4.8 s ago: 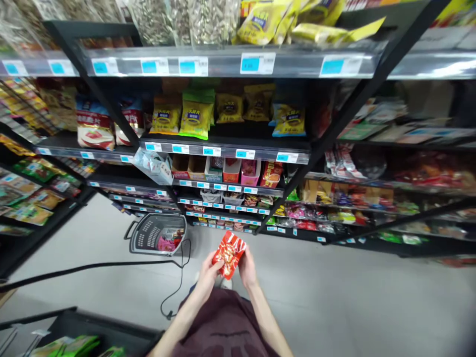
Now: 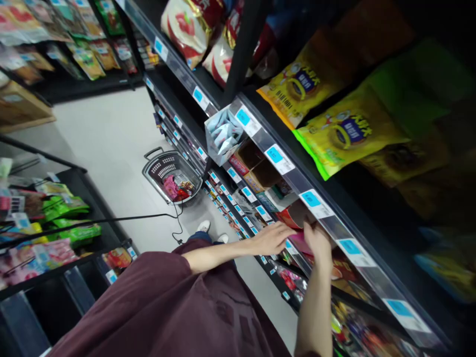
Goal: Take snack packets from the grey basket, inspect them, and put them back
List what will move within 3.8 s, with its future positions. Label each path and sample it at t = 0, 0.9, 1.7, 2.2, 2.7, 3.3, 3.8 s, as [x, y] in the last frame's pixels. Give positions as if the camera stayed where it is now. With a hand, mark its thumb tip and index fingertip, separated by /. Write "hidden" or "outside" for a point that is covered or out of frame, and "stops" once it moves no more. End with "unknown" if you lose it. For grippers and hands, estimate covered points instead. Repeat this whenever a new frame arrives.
left hand: [287, 241]/[296, 234] [226, 297]/[233, 298] [132, 263]/[141, 260] [116, 273]/[125, 270] [132, 234]/[139, 233] [151, 215]/[157, 213] [138, 208]/[145, 207]

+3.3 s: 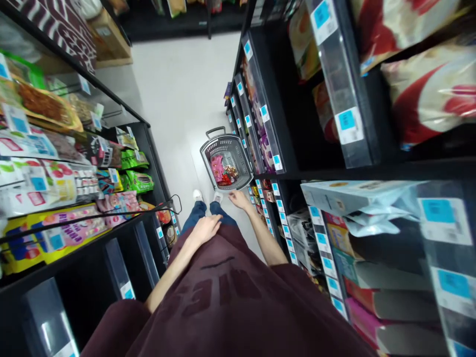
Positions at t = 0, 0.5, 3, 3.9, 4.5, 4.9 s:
pink snack packet: hidden hidden [221, 224] [239, 332] [246, 348] [246, 338]
left hand: [221, 222]/[224, 219] [209, 208]/[212, 207] [217, 233]/[221, 220] [237, 346]/[236, 330] [243, 352]/[247, 338] [243, 345]/[248, 329]
right hand: [230, 197]/[229, 194] [224, 189]/[224, 186] [231, 219]/[230, 215] [253, 331]/[249, 321] [260, 355]/[258, 346] [260, 349]/[257, 340]

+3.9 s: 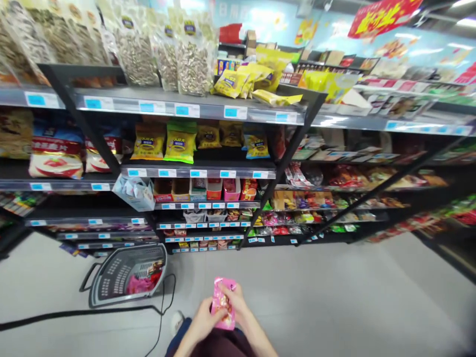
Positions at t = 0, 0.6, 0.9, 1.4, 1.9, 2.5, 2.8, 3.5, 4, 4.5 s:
pink snack packet: [224, 302] [243, 298] [226, 294] [236, 268] [229, 269] [225, 274] [225, 276] [230, 282] [231, 293] [229, 297]
left hand: [229, 310]/[228, 307] [242, 304]/[243, 295] [227, 300]/[227, 291] [234, 271]/[235, 266] [223, 271]/[226, 277] [218, 278]/[223, 281] [218, 280]/[221, 286] [223, 287]/[225, 295] [226, 289]/[228, 290] [225, 288]/[225, 298]
right hand: [220, 284]/[225, 288] [242, 283]/[244, 284] [228, 280]/[231, 282] [240, 278]/[236, 275] [232, 278]/[228, 284] [230, 285]/[226, 288] [230, 285]/[228, 292] [237, 284]/[232, 284] [239, 288]/[238, 301] [237, 287]/[239, 304]

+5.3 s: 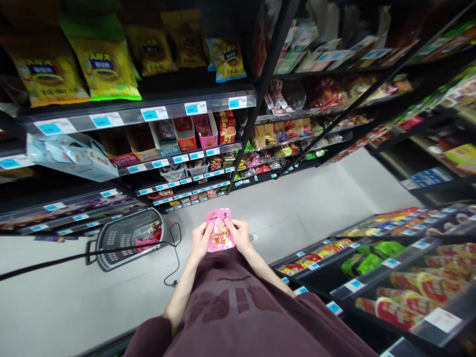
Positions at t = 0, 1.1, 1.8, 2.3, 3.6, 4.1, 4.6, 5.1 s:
pink snack packet: [219, 229] [215, 231] [217, 230] [227, 222] [218, 220] [217, 220] [217, 221] [219, 224]
right hand: [226, 221]/[228, 233] [220, 223]/[226, 234] [222, 222]/[228, 233] [235, 216]/[237, 226] [225, 222]/[223, 219] stops

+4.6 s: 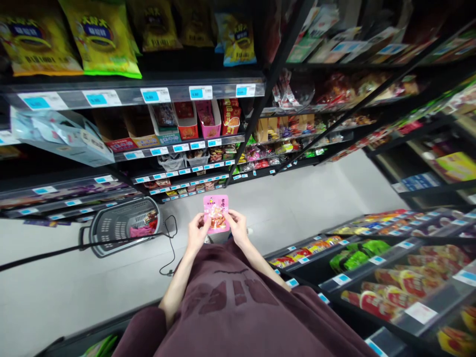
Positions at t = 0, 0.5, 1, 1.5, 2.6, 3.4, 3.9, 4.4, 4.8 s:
pink snack packet: [216, 213] [218, 216] [217, 217] [218, 220] [217, 228] [223, 218] [213, 219] [220, 214] [218, 217]
left hand: [211, 218]/[211, 218] [213, 221]/[214, 217] [211, 219]/[214, 217] [211, 219]/[214, 220] [211, 221]/[209, 228] [224, 227]/[220, 213] [214, 223]/[211, 214] stops
right hand: [224, 215]/[221, 212] [225, 214]/[223, 213] [224, 214]/[222, 216] [224, 215]/[224, 216] [221, 219]/[222, 226] [228, 214]/[222, 216] stops

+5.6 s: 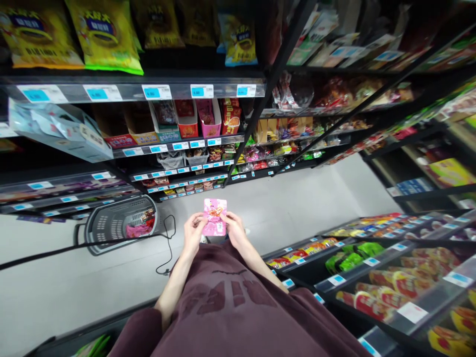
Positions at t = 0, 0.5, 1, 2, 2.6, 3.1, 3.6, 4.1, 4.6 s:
left hand: [208, 218]/[205, 216] [207, 217]/[205, 214] [205, 215]/[205, 211] [212, 220]/[211, 214] [216, 225]/[217, 221] [215, 225]/[215, 218] [213, 224]/[212, 217] [213, 227]/[208, 216] [206, 224]/[206, 218]
right hand: [222, 216]/[221, 216] [220, 214]/[219, 215] [219, 212]/[218, 212] [225, 212]/[227, 207] [228, 212]/[230, 222] [230, 211]/[230, 221] [228, 210]/[228, 221] [225, 210]/[225, 220] [222, 211]/[221, 220]

